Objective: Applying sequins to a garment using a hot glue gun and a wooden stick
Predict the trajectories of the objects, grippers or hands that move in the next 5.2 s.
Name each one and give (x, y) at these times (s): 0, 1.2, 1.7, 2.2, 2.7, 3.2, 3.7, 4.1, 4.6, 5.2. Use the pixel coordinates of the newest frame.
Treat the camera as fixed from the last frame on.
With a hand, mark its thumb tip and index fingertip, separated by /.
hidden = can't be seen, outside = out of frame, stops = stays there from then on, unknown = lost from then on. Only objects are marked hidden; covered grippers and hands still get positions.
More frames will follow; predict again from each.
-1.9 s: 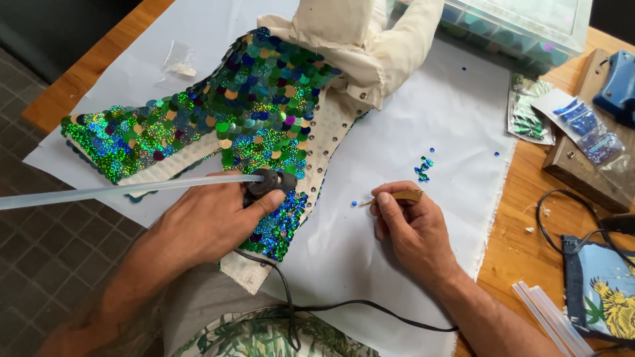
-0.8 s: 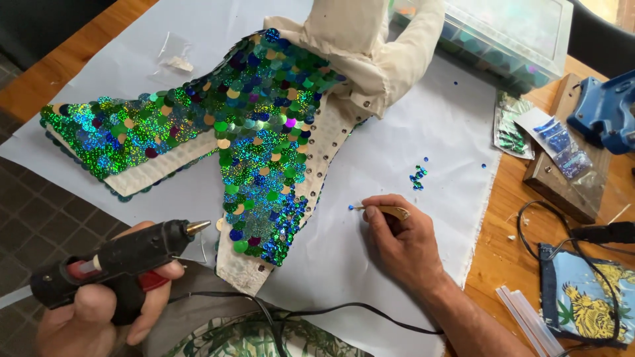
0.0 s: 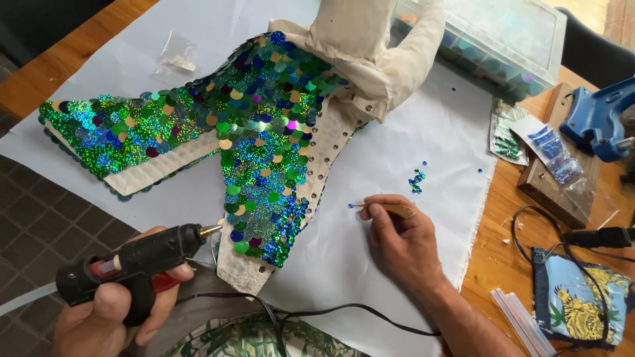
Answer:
black hot glue gun: (139, 260) (116, 311) (117, 311) (120, 306) (114, 312) (114, 312) (108, 275) (183, 273) (196, 312) (216, 285)
wooden stick tool: (389, 208) (327, 192) (326, 202) (332, 197) (320, 183) (314, 189) (318, 193) (270, 286) (273, 303) (294, 338)
left hand: (110, 280)/(158, 228) (55, 328)/(172, 316) (63, 331)/(177, 301) (67, 329)/(176, 311) (58, 337)/(176, 314) (58, 339)/(175, 310) (167, 303)/(183, 282) (252, 289)/(224, 261) (254, 311)/(238, 296) (245, 297)/(246, 286)
right hand: (374, 208)/(366, 205) (310, 193)/(301, 190) (308, 201)/(301, 193) (317, 194)/(309, 187) (328, 194)/(324, 182) (321, 196)/(316, 186) (335, 203)/(328, 201) (295, 287)/(288, 290) (299, 297)/(299, 308) (316, 331)/(311, 329)

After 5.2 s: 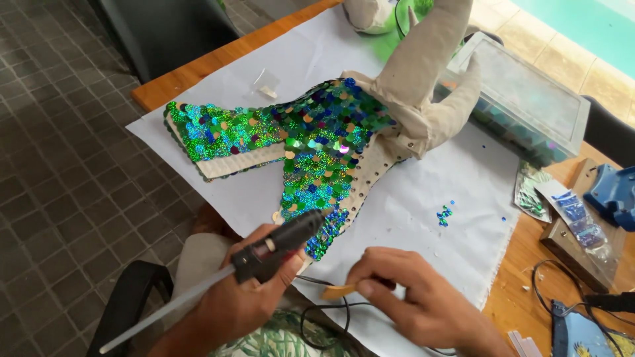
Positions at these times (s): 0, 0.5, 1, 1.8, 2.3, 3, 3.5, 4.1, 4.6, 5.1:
black hot glue gun: (280, 246) (274, 246) (245, 256) (309, 199) (310, 192) (311, 192) (320, 192) (323, 194) (303, 199) (264, 217)
wooden stick tool: (340, 291) (335, 328) (423, 265) (500, 211) (482, 210) (479, 209) (478, 209) (479, 209) (488, 209) (417, 212)
small green sequin: hidden hidden hidden hidden hidden hidden hidden hidden (450, 205) (377, 208)
left hand: (301, 259)/(300, 254) (308, 269)/(308, 260) (267, 263)/(284, 262) (317, 211)/(292, 218) (320, 200)/(295, 213) (319, 200)/(297, 210) (336, 195)/(310, 202) (338, 199)/(313, 206) (308, 210)/(300, 216) (263, 222)/(285, 222)
right hand: (362, 283)/(353, 291) (325, 289)/(321, 268) (596, 185)/(581, 201) (476, 203)/(474, 198) (463, 205)/(459, 206) (460, 206)/(457, 206) (460, 206)/(457, 207) (460, 205)/(458, 206) (467, 202)/(467, 205) (400, 210)/(396, 207)

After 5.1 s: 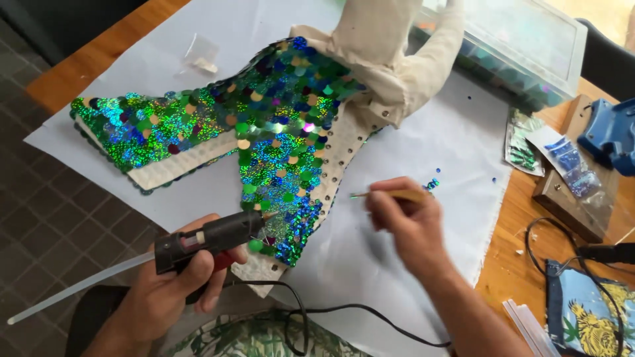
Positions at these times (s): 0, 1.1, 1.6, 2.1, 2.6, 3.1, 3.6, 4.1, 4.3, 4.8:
black hot glue gun: (210, 240) (187, 264) (196, 258) (207, 246) (236, 217) (273, 191) (285, 192) (287, 193) (288, 194) (263, 206)
wooden stick tool: (397, 195) (377, 184) (476, 198) (472, 179) (481, 176) (482, 177) (482, 177) (488, 179) (491, 180) (362, 195)
small blue sequin: (438, 171) (438, 171) (438, 171) (438, 171) (441, 169) (442, 166) (441, 167) (446, 167) (445, 165) (324, 196)
left hand: (206, 252)/(240, 237) (179, 275)/(221, 245) (191, 263)/(238, 262) (209, 252)/(244, 250) (247, 223)/(251, 237) (290, 196)/(260, 209) (301, 191)/(255, 228) (305, 193)/(265, 224) (307, 195)/(259, 222) (270, 217)/(244, 235)
right hand: (377, 195)/(373, 191) (352, 184)/(348, 180) (457, 190)/(452, 192) (452, 174)/(450, 171) (462, 169)/(459, 170) (466, 168)/(463, 171) (463, 169)/(461, 171) (469, 169)/(467, 171) (466, 171)/(463, 171) (341, 194)/(335, 194)

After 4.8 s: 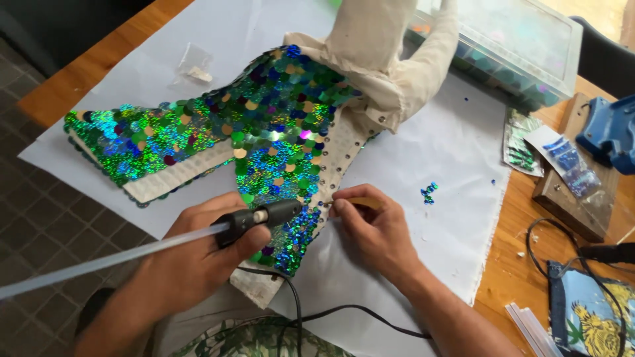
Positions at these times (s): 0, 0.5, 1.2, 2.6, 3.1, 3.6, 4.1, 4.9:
black hot glue gun: (258, 219) (235, 238) (231, 237) (261, 216) (285, 203) (287, 204) (275, 213) (251, 228)
wooden stick tool: (359, 202) (342, 204) (475, 197) (471, 198) (435, 205) (435, 207) (368, 204) (341, 205)
small green sequin: hidden hidden hidden hidden (392, 199) (391, 201) (326, 207) hidden
left hand: (265, 230)/(240, 249) (234, 249)/(239, 269) (231, 249)/(247, 267) (271, 223)/(243, 236) (303, 208)/(259, 223) (306, 206)/(260, 238) (286, 222)/(260, 234) (254, 242)/(235, 261)
right hand: (338, 203)/(332, 202) (321, 207)/(315, 204) (449, 190)/(446, 192) (445, 189)/(445, 192) (415, 199)/(411, 203) (413, 199)/(410, 203) (345, 205)/(340, 207) (323, 206)/(319, 208)

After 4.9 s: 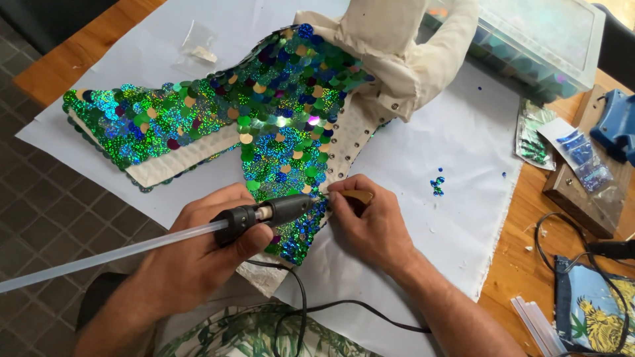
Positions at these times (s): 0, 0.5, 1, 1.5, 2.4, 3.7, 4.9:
black hot glue gun: (263, 215) (255, 207) (268, 207) (272, 197) (298, 186) (281, 202) (259, 198)
wooden stick tool: (351, 194) (491, 193) (484, 192) (486, 189) (404, 186) (351, 197) (479, 199)
left hand: (267, 230)/(245, 248) (256, 220)/(258, 239) (271, 219)/(261, 236) (277, 205)/(255, 229) (319, 190)/(273, 204) (290, 210)/(260, 230) (263, 205)/(246, 228)
right hand: (333, 195)/(329, 197) (461, 184)/(460, 186) (463, 181)/(461, 185) (459, 183)/(458, 183) (381, 179)/(381, 184) (332, 194)/(327, 193) (455, 192)/(453, 192)

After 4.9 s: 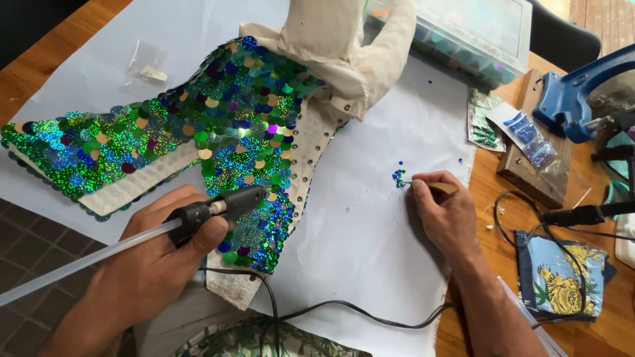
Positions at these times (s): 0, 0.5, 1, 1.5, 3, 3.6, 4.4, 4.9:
black hot glue gun: (216, 210) (229, 195) (254, 191) (259, 195) (229, 201) (241, 201) (260, 199) (265, 201)
wooden stick tool: (437, 185) (427, 179) (345, 179) (340, 183) (448, 189) (439, 184) (345, 179) (340, 183)
small green sequin: hidden (384, 177) (306, 187) (300, 189) hidden hidden hidden hidden
small blue sequin: hidden hidden hidden hidden hidden (398, 183) (301, 189) (303, 192)
left hand: (219, 218)/(208, 242) (239, 197)/(211, 218) (272, 194)/(233, 213) (279, 200)/(245, 206) (233, 210)/(217, 238) (246, 208)/(234, 229) (275, 203)/(255, 220) (283, 207)/(246, 215)
right hand: (415, 182)/(413, 182) (406, 173)/(404, 178) (319, 178)/(319, 183) (314, 183)/(313, 185) (429, 181)/(425, 184) (417, 182)/(416, 184) (320, 180)/(319, 185) (317, 184)/(316, 190)

